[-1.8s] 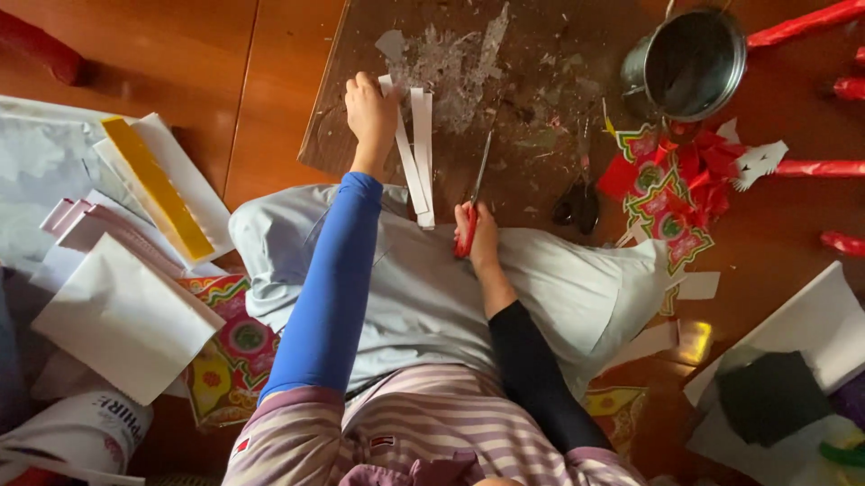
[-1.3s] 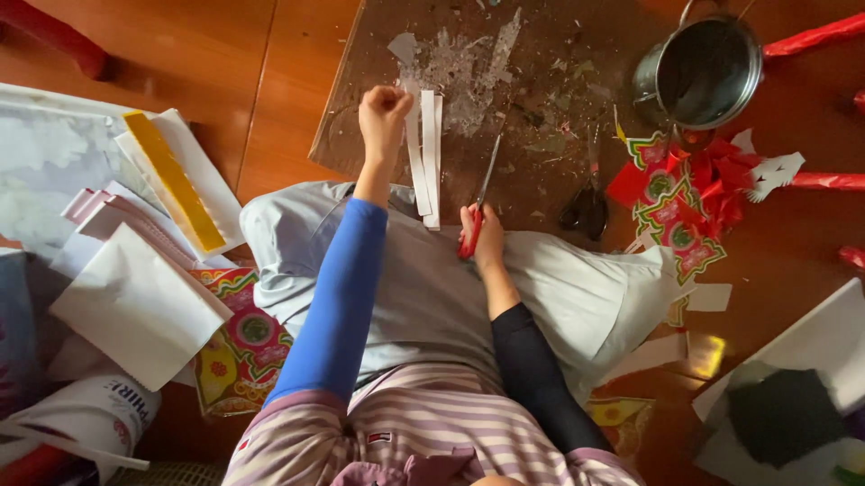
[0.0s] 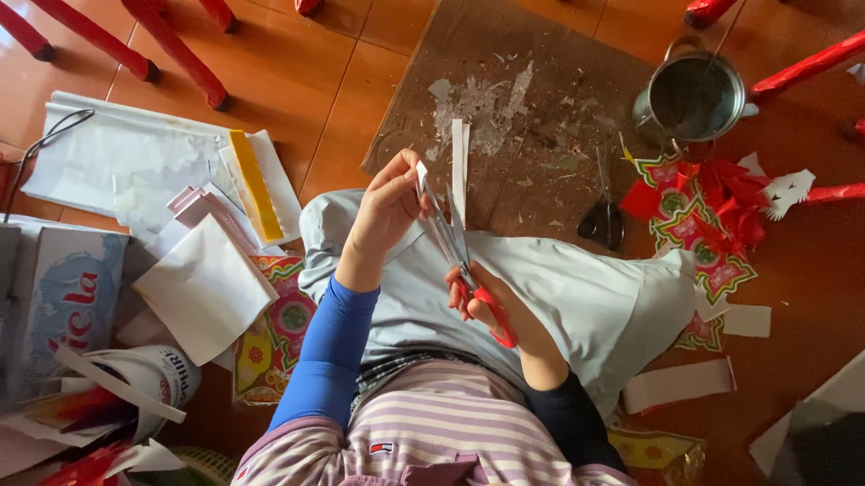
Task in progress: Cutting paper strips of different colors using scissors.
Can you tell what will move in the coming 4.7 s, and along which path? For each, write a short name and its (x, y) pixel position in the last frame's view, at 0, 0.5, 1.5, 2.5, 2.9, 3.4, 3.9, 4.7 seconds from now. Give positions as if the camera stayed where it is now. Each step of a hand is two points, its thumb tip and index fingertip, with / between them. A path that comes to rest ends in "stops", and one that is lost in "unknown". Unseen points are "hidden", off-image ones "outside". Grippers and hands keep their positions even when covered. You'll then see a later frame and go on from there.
red-handled scissors: (465, 273) (464, 272) (480, 246) (496, 229) (469, 253) (460, 253) (455, 253) (455, 260)
white paper strip: (427, 205) (426, 204) (455, 234) (439, 138) (419, 130) (426, 153) (412, 133) (426, 187)
left hand: (410, 169)/(417, 169) (408, 166)/(414, 170) (462, 228)/(448, 239) (451, 160)/(465, 166) (417, 133)/(435, 126) (422, 147)/(442, 146) (409, 138)/(428, 146) (404, 138)/(424, 147)
right hand: (467, 306)/(448, 283) (469, 303)/(447, 283) (515, 262)/(455, 265) (487, 249)/(480, 232) (457, 272)/(455, 256) (445, 269)/(452, 255) (439, 271)/(451, 257) (435, 272)/(448, 263)

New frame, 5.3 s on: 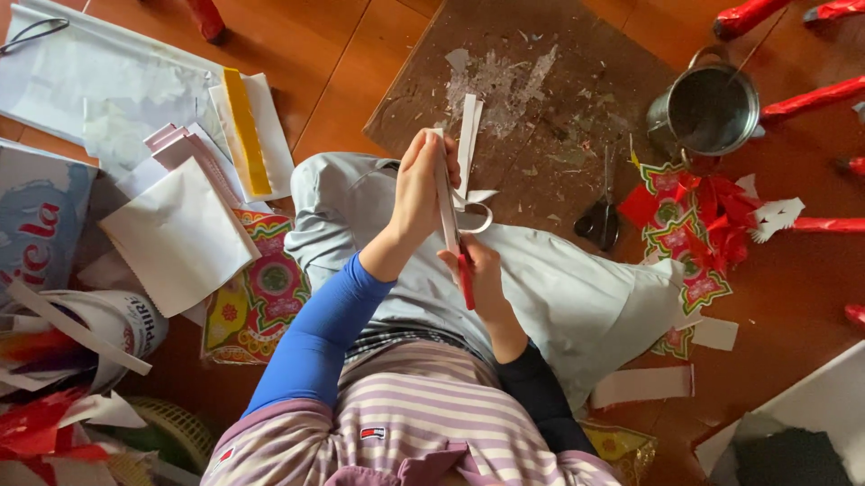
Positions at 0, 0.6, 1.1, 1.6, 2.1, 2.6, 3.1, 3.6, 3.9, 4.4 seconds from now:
red-handled scissors: (459, 248) (471, 233) (484, 216) (487, 221) (474, 228) (470, 232) (465, 230) (462, 241) (464, 239) (472, 238)
white paper strip: (445, 193) (469, 216) (485, 202) (498, 117) (463, 113) (456, 121) (449, 164) (440, 151) (452, 164) (465, 163)
left hand: (431, 135)/(448, 150) (469, 171)/(466, 175) (484, 202)/(485, 205) (463, 119)/(472, 143) (458, 85)/(475, 104) (448, 94)/(463, 118) (439, 106)/(455, 129) (430, 105)/(446, 125) (432, 124)/(457, 149) (460, 127)/(457, 128)
right hand: (437, 250)/(454, 243) (454, 244)/(462, 230) (469, 224)/(468, 223) (479, 237)/(466, 214) (455, 249)/(458, 225) (449, 240)/(463, 236) (447, 238)/(457, 231) (441, 244)/(457, 237) (442, 241)/(456, 232) (452, 240)/(464, 234)

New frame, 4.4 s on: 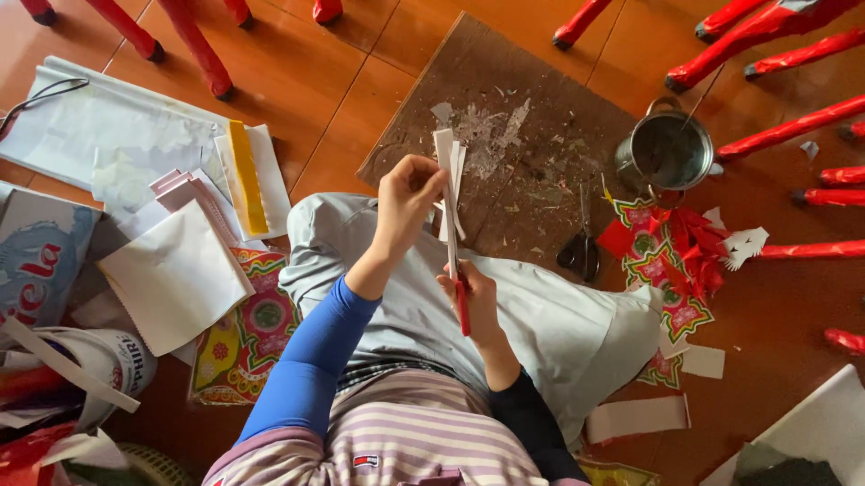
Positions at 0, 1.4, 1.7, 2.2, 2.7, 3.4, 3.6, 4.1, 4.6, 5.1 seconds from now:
red-handled scissors: (457, 274) (468, 264) (460, 263) (468, 262) (491, 265) (476, 251) (457, 260) (455, 292) (468, 304) (486, 282)
white paper strip: (449, 203) (467, 239) (395, 169) (252, 202) (290, 169) stops
white paper strip: (454, 180) (454, 180) (454, 180) (454, 180) (454, 180) (435, 182) (428, 185) (431, 203) (428, 241) (464, 260)
left hand: (443, 172)/(441, 173) (465, 205)/(465, 210) (339, 143)/(352, 142) (267, 135)/(263, 140) (403, 148)/(406, 127) (436, 154)/(440, 155) (421, 159)/(437, 169) (420, 189)/(438, 194) (438, 217)/(423, 237) (457, 259)/(448, 271)
right hand: (438, 276)/(449, 271) (454, 269)/(459, 262) (462, 260)/(451, 264) (458, 271)/(456, 263) (493, 260)/(478, 264) (468, 261)/(456, 254) (464, 283)/(438, 265) (461, 323)/(432, 295) (492, 328)/(443, 313) (488, 308)/(461, 279)

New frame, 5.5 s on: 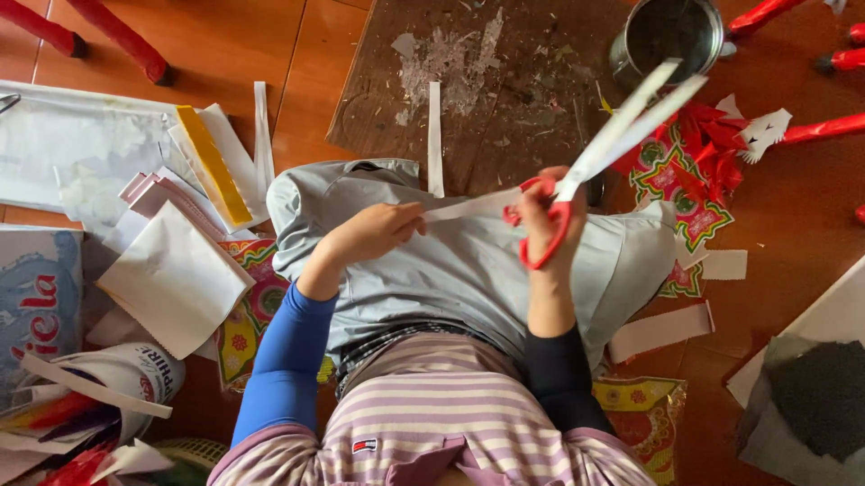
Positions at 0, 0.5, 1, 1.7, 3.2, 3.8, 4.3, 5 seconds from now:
red-handled scissors: (568, 186) (437, 250) (433, 246) (434, 241) (445, 247) (450, 237) (461, 220) (454, 231)
white paper strip: (469, 207) (378, 134) (374, 139) (379, 133) (422, 213) (440, 235) (419, 209) (412, 127)
left hand: (418, 227)/(419, 226) (367, 116)/(390, 119) (360, 122)/(378, 123) (371, 134)/(396, 143) (387, 138)/(403, 137) (424, 170)/(421, 174) (424, 185)/(431, 195) (400, 117)/(414, 132)
right hand: (529, 189)/(540, 178) (424, 272)/(423, 248) (415, 270)/(419, 247) (415, 255)/(426, 239) (430, 252)/(431, 243) (449, 228)/(433, 235) (449, 231)/(447, 225) (447, 242)/(437, 228)

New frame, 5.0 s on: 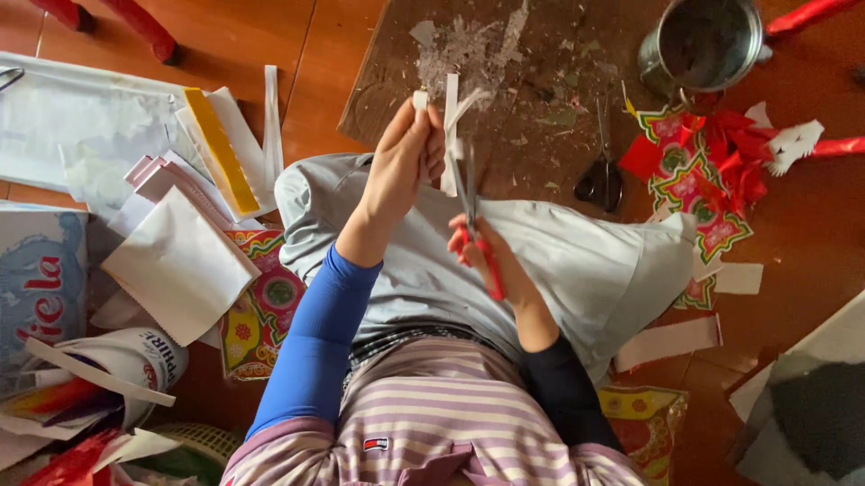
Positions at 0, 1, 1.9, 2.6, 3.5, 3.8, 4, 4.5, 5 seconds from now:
red-handled scissors: (472, 229) (460, 230) (453, 226) (456, 229) (461, 233) (461, 227) (462, 232) (464, 222) (480, 227)
white paper strip: (435, 121) (415, 119) (412, 103) (432, 169) (435, 154) (448, 166) (448, 173) (459, 186) (453, 184)
left hand: (424, 111)/(437, 127) (408, 97)/(425, 109) (401, 85)/(423, 108) (405, 98)/(424, 117) (416, 113)/(414, 117) (436, 142)/(438, 142) (432, 141)/(433, 144) (447, 155)/(448, 161) (436, 149)/(436, 154)
right hand: (463, 241)/(453, 225) (445, 254)/(446, 235) (433, 244)/(447, 230) (437, 240)/(450, 229) (441, 244)/(458, 242) (439, 237)/(451, 225) (443, 236)/(455, 235) (448, 232)/(457, 225) (477, 228)/(476, 222)

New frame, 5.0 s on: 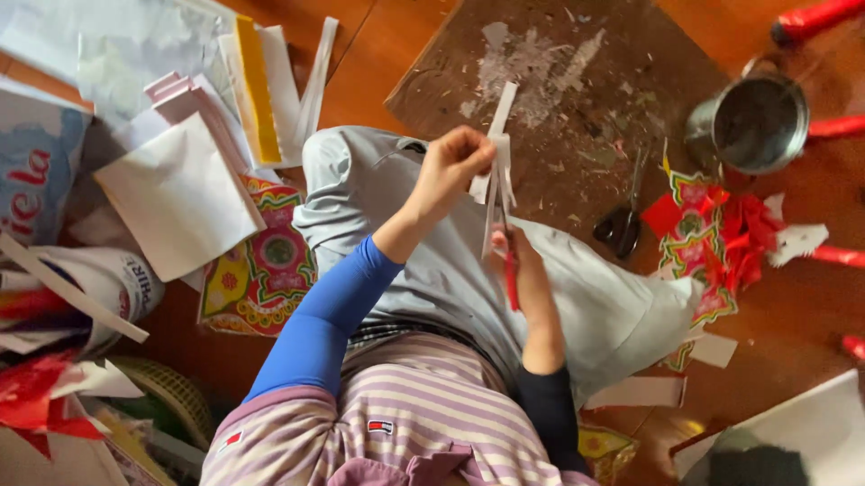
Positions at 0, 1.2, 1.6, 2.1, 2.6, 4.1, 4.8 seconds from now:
red-handled scissors: (507, 238) (551, 231) (532, 231) (526, 222) (522, 226) (504, 240) (510, 278)
white paper strip: (495, 189) (319, 57) (329, 81) stops
white paper strip: (497, 124) (497, 124) (497, 124) (497, 124) (497, 124) (482, 220) (456, 210)
left hand: (490, 150)/(487, 155) (315, 77)/(304, 73) (539, 219)/(548, 195) (561, 225)/(568, 208) (563, 202)/(564, 188) (488, 183)/(496, 190) (487, 187)/(497, 167)
right hand: (505, 238)/(503, 231) (526, 236)/(537, 227) (518, 236)/(529, 232) (511, 230)/(529, 234) (506, 234)/(523, 235) (489, 248)/(500, 235) (511, 306)/(486, 279)

